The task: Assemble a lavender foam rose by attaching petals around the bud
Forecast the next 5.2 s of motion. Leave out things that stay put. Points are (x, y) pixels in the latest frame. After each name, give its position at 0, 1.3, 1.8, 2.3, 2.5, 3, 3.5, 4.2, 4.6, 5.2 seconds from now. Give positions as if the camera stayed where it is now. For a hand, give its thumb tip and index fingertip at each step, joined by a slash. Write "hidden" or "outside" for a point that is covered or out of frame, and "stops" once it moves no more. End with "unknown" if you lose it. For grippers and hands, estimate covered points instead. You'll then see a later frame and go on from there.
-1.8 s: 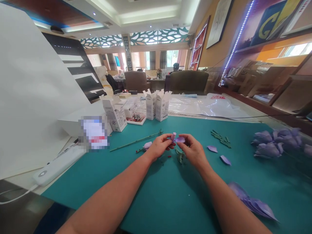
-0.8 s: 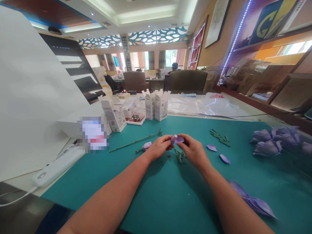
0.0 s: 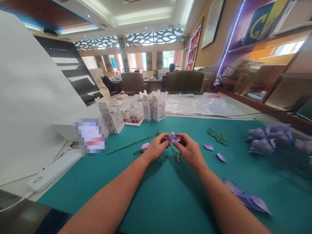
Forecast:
small lavender petal: (175, 139) (173, 138) (172, 141) (172, 142) (171, 142) (169, 141) (170, 143) (171, 145) (170, 140) hidden
small lavender petal: (209, 148) (206, 146) (196, 149) (180, 142) (179, 142) (178, 140) (178, 140) (179, 142) (177, 141) (175, 138)
left hand: (170, 142)/(172, 137) (172, 141)/(173, 138) (174, 145)/(174, 138) (175, 144)/(174, 139) (176, 147)/(174, 139) (174, 143)/(174, 138) (176, 143)/(176, 139) (176, 144)/(178, 141) (174, 141)/(174, 137) (171, 139)/(171, 135)
right hand: (173, 142)/(174, 137) (210, 147)/(207, 148) (199, 147)/(198, 149) (180, 140)/(180, 141) (178, 141)/(180, 143) (181, 138)/(181, 141) (180, 139)/(181, 142) (180, 140)/(180, 143) (179, 140)/(179, 140) (222, 152)/(220, 148)

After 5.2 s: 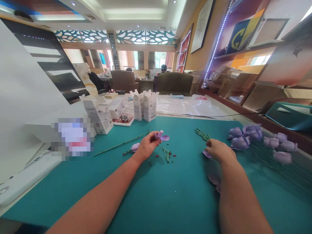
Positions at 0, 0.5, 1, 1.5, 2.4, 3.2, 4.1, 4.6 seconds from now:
lavender rose bud: (160, 135) (161, 136) (161, 137) (162, 139) (163, 140) (165, 142) (165, 143) (162, 139)
small lavender petal: (165, 138) (166, 140) (163, 143) (162, 145) (162, 145) (163, 148) (164, 149) hidden
small lavender petal: (207, 154) (193, 148) (175, 139) (175, 140) (172, 138) (171, 142) (170, 143) (165, 137)
left hand: (161, 139)/(162, 136) (164, 142)/(164, 136) (166, 143)/(165, 138) (168, 146)/(166, 140) (167, 146)/(166, 143) (168, 148)/(167, 145) (168, 149)/(167, 147) (164, 145)/(164, 142)
right hand: (207, 150)/(206, 146) (200, 153)/(197, 152) (172, 141)/(171, 139) (172, 136)/(174, 138) (173, 137)/(172, 138) (173, 141)/(173, 142) (172, 142)/(171, 143) (163, 143)/(165, 141)

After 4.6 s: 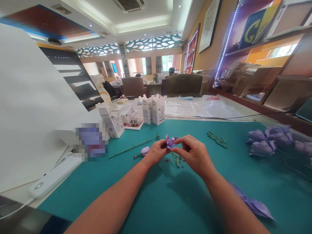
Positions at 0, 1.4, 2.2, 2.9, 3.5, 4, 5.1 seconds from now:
lavender rose bud: (171, 142) (173, 144) (175, 148) (173, 145) (177, 151) (177, 151) (170, 139)
left hand: (174, 149)/(173, 146) (176, 151)/(174, 148) (179, 156)/(177, 154) (177, 153)/(176, 150) (181, 160)/(179, 156) (180, 158)/(180, 154) (173, 146)/(174, 143)
right hand: (172, 147)/(174, 145) (180, 141)/(177, 141) (179, 143)/(178, 144) (175, 147)/(175, 149) (180, 144)/(175, 146) (180, 143)/(176, 145) (185, 140)/(183, 139)

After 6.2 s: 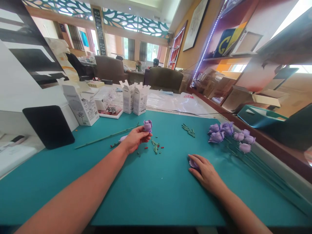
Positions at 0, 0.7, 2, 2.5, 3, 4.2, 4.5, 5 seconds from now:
lavender rose bud: (148, 127) (148, 129) (157, 133) (156, 133) (156, 132) (153, 130) stops
stack of lavender petals: (194, 164) (176, 147) stops
large lavender petal: hidden hidden (174, 143) (178, 136) (167, 134) (162, 136) stops
left hand: (152, 133)/(150, 131) (151, 135)/(151, 132) (161, 140)/(160, 138) (160, 139)/(159, 137) (159, 137)/(159, 136) (158, 134)/(156, 133) stops
right hand: (190, 168)/(187, 156) (178, 135)/(175, 135) (175, 141)/(175, 142) (179, 134)/(179, 135) (168, 133)/(170, 135) (164, 132)/(168, 138) stops

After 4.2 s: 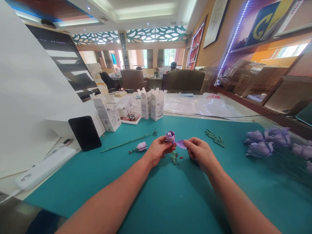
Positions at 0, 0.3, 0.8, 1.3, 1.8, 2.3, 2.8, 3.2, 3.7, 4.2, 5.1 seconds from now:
large lavender petal: (181, 144) (181, 144) (180, 144) (180, 145) (177, 145) (174, 145) (174, 145) (174, 146) (175, 148) (176, 152) (174, 151)
large lavender petal: hidden hidden hidden hidden hidden hidden hidden (195, 153) (197, 143) (186, 143) (180, 145)
right hand: (182, 140)/(187, 147) (182, 140)/(187, 147) (181, 141)/(185, 147) (181, 140)/(185, 147) (178, 142)/(180, 146) (173, 146)/(175, 145) (202, 144)/(203, 146) (195, 150)/(198, 153) (199, 143)/(198, 139) (187, 142)/(190, 144) (181, 143)/(188, 152)

